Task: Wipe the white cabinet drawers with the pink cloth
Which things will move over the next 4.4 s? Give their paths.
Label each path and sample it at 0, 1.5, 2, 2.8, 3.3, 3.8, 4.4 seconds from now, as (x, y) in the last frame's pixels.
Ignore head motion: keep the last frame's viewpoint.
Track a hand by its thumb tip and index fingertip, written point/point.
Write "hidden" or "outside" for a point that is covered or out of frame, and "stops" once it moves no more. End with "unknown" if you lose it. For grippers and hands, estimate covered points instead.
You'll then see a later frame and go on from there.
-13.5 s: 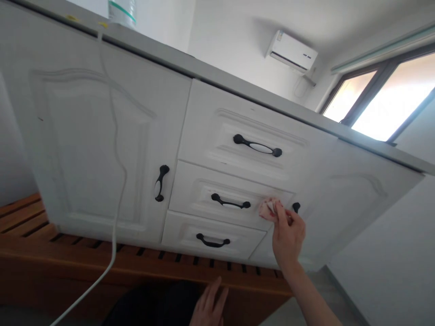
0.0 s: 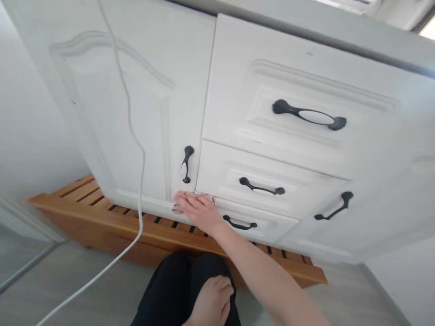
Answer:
pink cloth: (180, 202) (269, 230) (202, 192) (192, 224) (183, 220) (230, 236) (260, 234)
right hand: (189, 210)/(180, 202) (279, 241)/(268, 228) (208, 203)/(200, 191) (193, 230)/(194, 229) (188, 223)/(184, 222) (238, 240)/(231, 238) (266, 243)/(262, 233)

